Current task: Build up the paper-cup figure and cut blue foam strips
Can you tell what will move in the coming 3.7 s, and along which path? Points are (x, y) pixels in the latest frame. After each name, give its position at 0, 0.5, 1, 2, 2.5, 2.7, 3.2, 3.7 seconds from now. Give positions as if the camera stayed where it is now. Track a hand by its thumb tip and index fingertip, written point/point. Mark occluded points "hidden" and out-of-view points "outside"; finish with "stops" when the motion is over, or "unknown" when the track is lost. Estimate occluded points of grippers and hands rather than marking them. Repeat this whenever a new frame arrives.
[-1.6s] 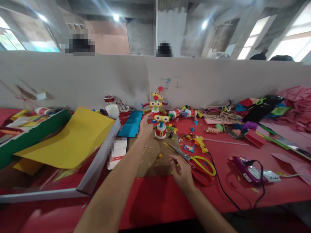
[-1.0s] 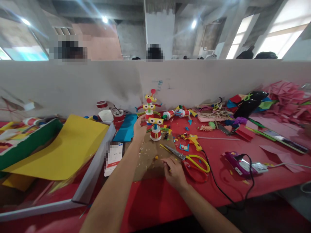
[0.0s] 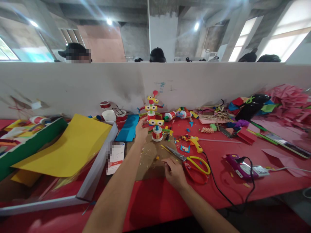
left hand: (151, 128)/(149, 117) (150, 128)/(148, 117) (150, 129)/(148, 119) (151, 129)/(150, 119) (150, 128)/(149, 118) (148, 128)/(148, 118) (141, 128)/(140, 118) (132, 138)/(127, 141)
right hand: (167, 165)/(161, 162) (167, 165)/(161, 162) (167, 165)/(161, 163) (182, 160)/(180, 157) (179, 166)/(175, 169) (175, 160)/(172, 163) (175, 164)/(173, 165) (183, 163)/(183, 168)

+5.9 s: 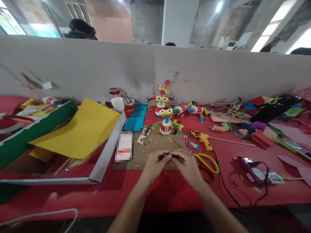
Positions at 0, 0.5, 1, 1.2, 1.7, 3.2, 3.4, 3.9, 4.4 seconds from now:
small blue foam piece: hidden (166, 167) (166, 163) (168, 163) (162, 161) (167, 177) stops
left hand: (172, 156)/(175, 153) (167, 170)/(168, 166) (163, 164)/(165, 159) (161, 165)/(166, 161) (163, 160)/(162, 159) (153, 116)/(151, 111) (158, 112)/(156, 109) (161, 115)/(159, 110) (160, 116)/(160, 112)
right hand: (171, 159)/(168, 156) (168, 171)/(168, 167) (166, 168)/(163, 162) (166, 168)/(163, 164) (166, 162)/(165, 159) (184, 116)/(182, 116) (178, 110)/(177, 111) (175, 115)/(171, 114) (175, 122)/(172, 120)

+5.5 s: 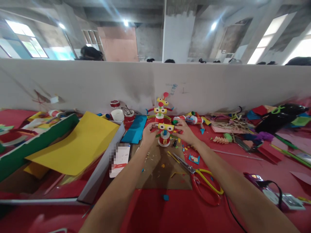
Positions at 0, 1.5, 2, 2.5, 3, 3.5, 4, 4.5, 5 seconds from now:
right hand: (172, 133)/(170, 129) (168, 132)/(168, 131) (168, 133)/(167, 133) (168, 133)/(169, 133) (172, 133)/(172, 129) (174, 125)/(172, 125) (170, 126)/(170, 126) (172, 132)/(169, 130) (167, 134)/(167, 133)

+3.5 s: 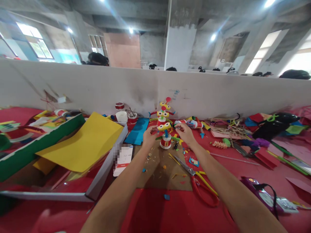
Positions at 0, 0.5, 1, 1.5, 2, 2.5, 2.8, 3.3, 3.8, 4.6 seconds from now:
yellow tube head with eyes: (164, 127) (165, 127) (168, 130) (169, 132) (168, 133) (168, 134) (169, 134) (168, 134) (165, 130) (164, 128)
left hand: (159, 133)/(158, 127) (164, 133)/(161, 123) (163, 132)/(166, 128) (159, 133)/(160, 125) (163, 148)/(168, 140) (163, 149)/(169, 139) (164, 148)/(169, 139) (164, 147)/(168, 140) (163, 149)/(167, 138) (151, 154)/(156, 149)
right hand: (176, 128)/(174, 128) (172, 128)/(172, 128) (174, 135)/(171, 133) (169, 137)/(169, 136) (169, 138)/(169, 137) (169, 138)/(169, 138) (170, 140)/(169, 137) (169, 140)/(169, 137) (170, 137)/(169, 134) (175, 134)/(173, 131)

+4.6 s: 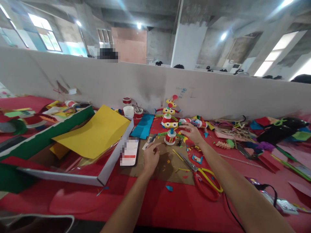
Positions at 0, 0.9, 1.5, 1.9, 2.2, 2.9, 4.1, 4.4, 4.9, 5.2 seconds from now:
yellow tube head with eyes: (170, 124) (170, 124) (171, 122) (174, 125) (174, 125) (175, 126) stops
left hand: (157, 148)/(162, 143) (155, 148)/(159, 142) (169, 134)/(167, 130) (174, 131)/(170, 128) (172, 130)/(170, 130) (173, 131)/(172, 129) stops
right hand: (180, 131)/(178, 127) (179, 119)/(178, 121) (171, 124)/(170, 118) (177, 126)/(176, 123) (176, 128)/(175, 124) stops

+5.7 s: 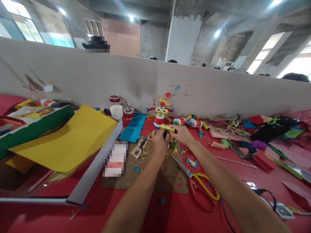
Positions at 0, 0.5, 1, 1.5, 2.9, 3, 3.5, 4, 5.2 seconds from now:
yellow tube head with eyes: (168, 128) (166, 127) (170, 129) (172, 125) (153, 174) (151, 176) (153, 175) (153, 175) hidden
paper-cup figure body with striped arms and blue neck: (168, 139) (169, 139) (168, 139) (169, 140) (165, 145) (165, 145) (165, 145) (168, 143) (168, 144)
scissors with red and yellow handles: (191, 175) (191, 175) (191, 175) (191, 175) (191, 175) (191, 175) (191, 175) (206, 185) (188, 149)
left hand: (167, 134)/(167, 132) (168, 135)/(168, 131) (168, 133)/(168, 130) (168, 136)/(169, 133) (149, 178)/(149, 176) (145, 177)/(145, 179) (158, 149)/(158, 142) (169, 142)/(162, 134) (165, 149)/(169, 136)
right hand: (171, 132)/(165, 127) (172, 131)/(165, 126) (172, 131)/(168, 127) (174, 127)/(172, 123) (170, 180)/(168, 174) (184, 182)/(181, 175) (204, 191)/(195, 175) (212, 201)/(208, 179) (186, 158)/(191, 149)

